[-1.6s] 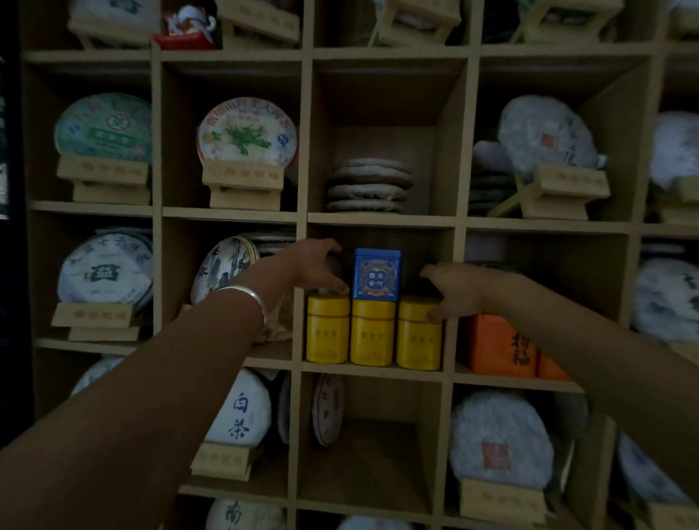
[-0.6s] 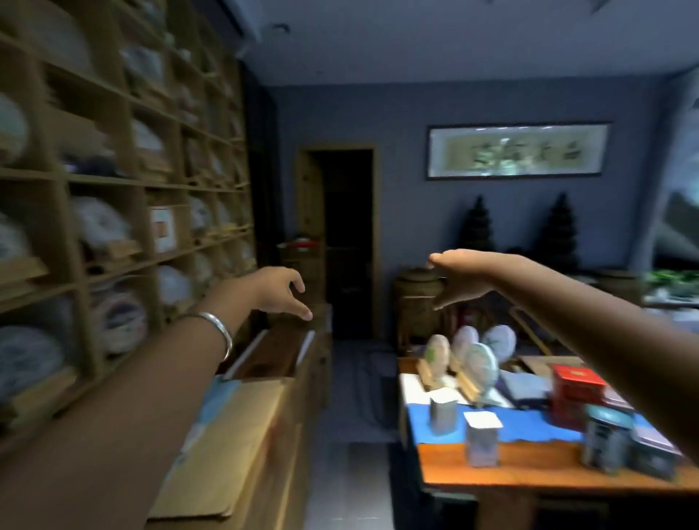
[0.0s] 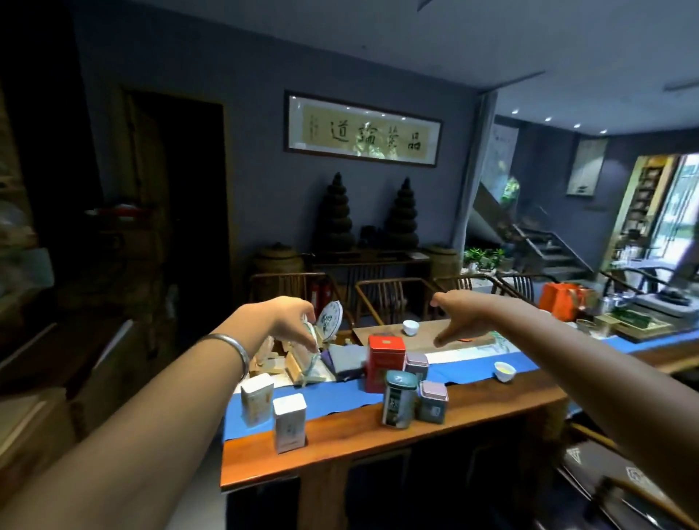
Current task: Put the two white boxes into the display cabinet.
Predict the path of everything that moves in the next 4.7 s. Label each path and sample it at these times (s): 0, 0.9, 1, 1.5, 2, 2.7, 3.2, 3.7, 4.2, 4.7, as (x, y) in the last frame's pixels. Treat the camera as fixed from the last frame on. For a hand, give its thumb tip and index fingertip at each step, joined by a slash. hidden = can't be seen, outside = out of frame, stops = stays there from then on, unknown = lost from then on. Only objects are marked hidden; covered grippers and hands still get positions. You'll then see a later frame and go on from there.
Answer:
pale greenish-white tea box: (257, 400) (257, 400) (257, 400) (261, 395) (251, 404) (38, 491) hidden hidden hidden hidden
white tea box with black calligraphy: (289, 423) (289, 423) (289, 423) (287, 420) (291, 401) (132, 428) hidden hidden hidden hidden
left hand: (322, 350)/(315, 323) (255, 378)/(247, 363) (254, 383)/(246, 367) (261, 395)/(252, 380) (255, 399)/(240, 386) (53, 474)/(2, 468) unknown
right hand: (430, 343)/(433, 305) (309, 383)/(308, 363) (304, 394)/(303, 376) (299, 417)/(293, 403) (295, 394)/(293, 383) (141, 412)/(123, 399) unknown

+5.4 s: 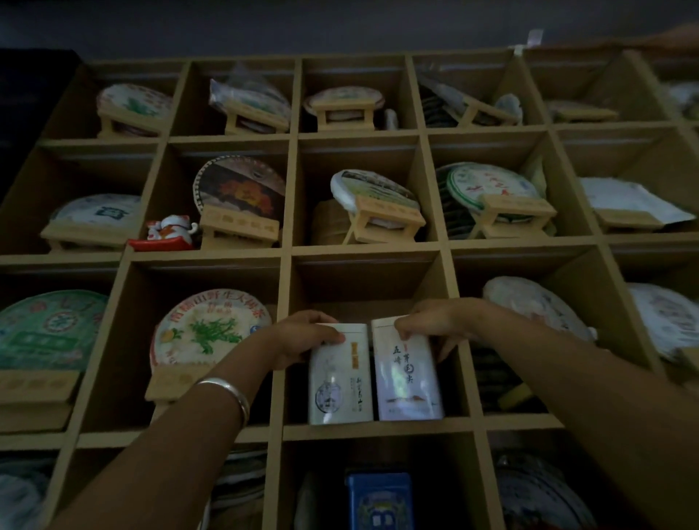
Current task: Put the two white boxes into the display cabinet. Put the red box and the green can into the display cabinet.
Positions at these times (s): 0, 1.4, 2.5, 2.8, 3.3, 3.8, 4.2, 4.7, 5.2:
pale greenish-white tea box: (340, 374) (345, 380) (348, 381) (345, 380) (349, 383) (348, 418) stops
white tea box with black calligraphy: (406, 369) (402, 373) (404, 373) (403, 373) (400, 374) (411, 383) stops
left hand: (342, 339)/(341, 328) (339, 398)/(343, 324) (336, 396)/(342, 325) (336, 394)/(345, 325) (340, 398)/(354, 319) (382, 350)/(385, 297) (567, 413)/(549, 355) unknown
right hand: (398, 338)/(400, 335) (408, 396)/(393, 318) (410, 396)/(392, 313) (411, 396)/(392, 313) (407, 397)/(394, 307) (440, 364)/(429, 290) outside/(678, 387) unknown

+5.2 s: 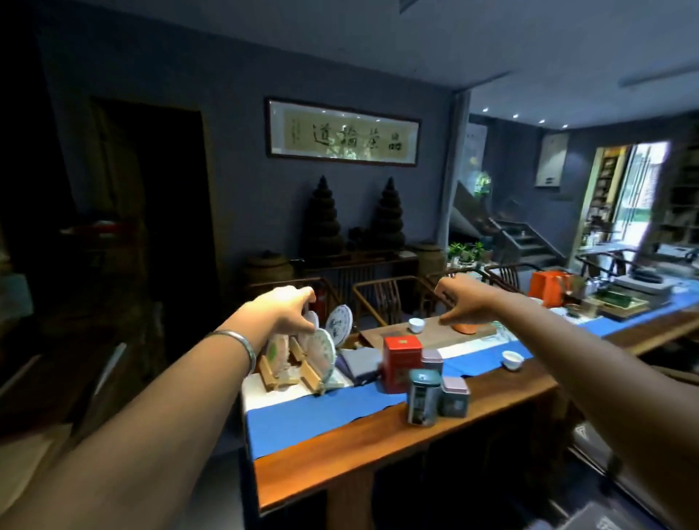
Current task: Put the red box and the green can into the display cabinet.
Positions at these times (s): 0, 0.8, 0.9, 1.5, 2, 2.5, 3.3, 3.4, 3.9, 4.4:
large red tea box: (401, 363) (401, 363) (401, 363) (402, 358) (400, 358) (370, 381) outside outside hidden hidden
dark green can with rounded lid: (423, 397) (423, 397) (423, 397) (425, 391) (423, 394) (410, 401) outside outside hidden hidden
left hand: (317, 330)/(312, 299) (380, 352)/(370, 336) (383, 357)/(373, 341) (404, 364)/(384, 342) (405, 362)/(386, 348) (380, 389)/(355, 372) outside outside unknown
right hand: (436, 323)/(437, 294) (424, 379)/(426, 351) (424, 385)/(425, 356) (426, 385)/(427, 367) (425, 389)/(425, 372) (415, 400)/(409, 379) outside/(189, 500) outside unknown

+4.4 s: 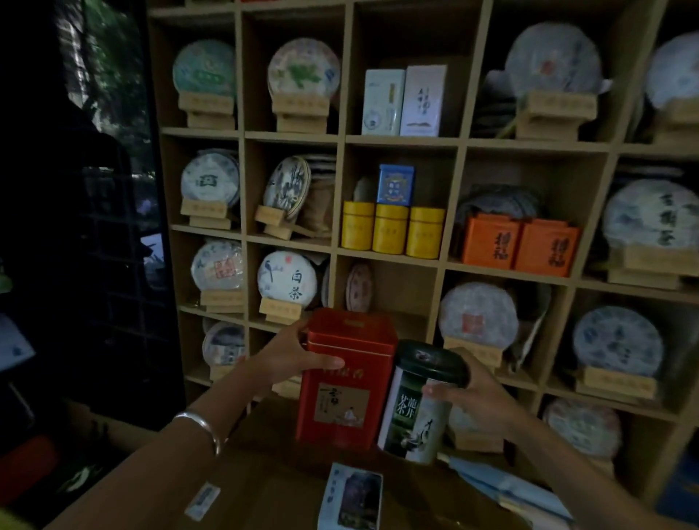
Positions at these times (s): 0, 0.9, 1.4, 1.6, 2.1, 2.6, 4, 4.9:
large red tea box: (345, 379) (372, 308) (373, 311) (371, 309) (366, 311) stops
dark green can with rounded lid: (421, 402) (414, 344) (407, 340) (407, 341) (407, 331) (393, 319) (399, 320) (395, 316)
left hand: (342, 363)/(337, 326) (371, 301)/(371, 283) (373, 301)/(365, 276) (374, 299)/(371, 267) (368, 304)/(380, 276) (358, 302)/(371, 274) stops
right hand: (427, 400)/(433, 366) (417, 337)/(434, 319) (412, 334)/(427, 318) (410, 336)/(425, 320) (410, 328)/(424, 308) (393, 320)/(413, 298) (405, 312)/(406, 292) (401, 308)/(401, 288)

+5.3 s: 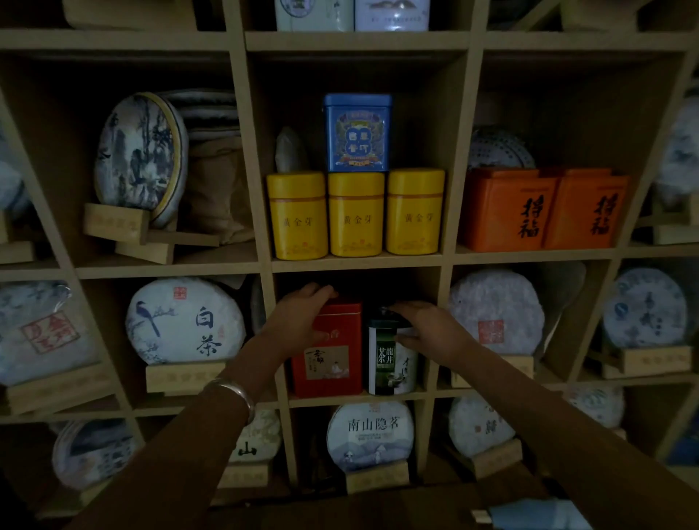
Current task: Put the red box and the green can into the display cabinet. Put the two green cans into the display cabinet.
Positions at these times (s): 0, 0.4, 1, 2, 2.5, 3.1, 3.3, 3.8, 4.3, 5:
left hand: (325, 334)/(334, 290) (328, 334)/(333, 290) (334, 333)/(333, 291) (328, 336)/(333, 291) (337, 333)/(335, 288) (476, 396)/(479, 350) outside unknown
right hand: (395, 333)/(385, 302) (393, 333)/(384, 301) (428, 368)/(426, 320) (420, 356)/(423, 320) (423, 364)/(422, 317) (568, 423)/(584, 374) outside unknown

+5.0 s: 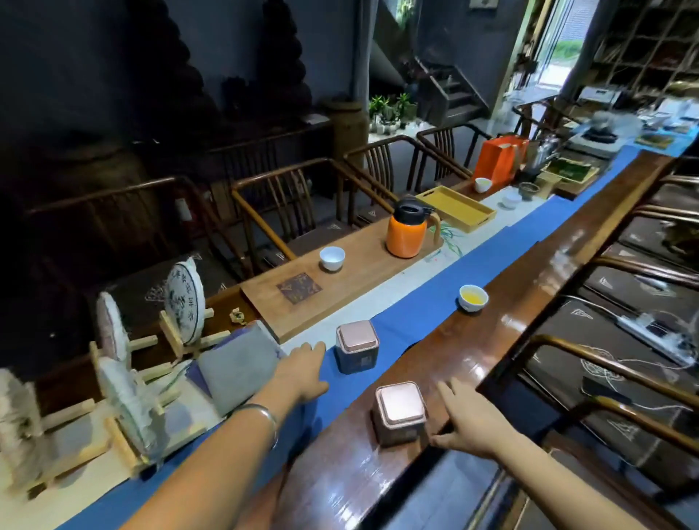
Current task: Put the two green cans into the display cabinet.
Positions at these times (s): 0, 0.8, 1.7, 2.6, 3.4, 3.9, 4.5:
square green can with pinkish lid: (356, 346) (362, 342) (266, 482) hidden hidden hidden hidden
square green can with pinkish lid: (399, 413) (398, 408) (355, 416) hidden hidden hidden hidden
left hand: (324, 383)/(319, 355) (362, 360)/(356, 325) (280, 501)/(247, 452) unknown
right hand: (428, 439)/(435, 387) (410, 430)/(406, 390) (365, 439)/(356, 391) unknown

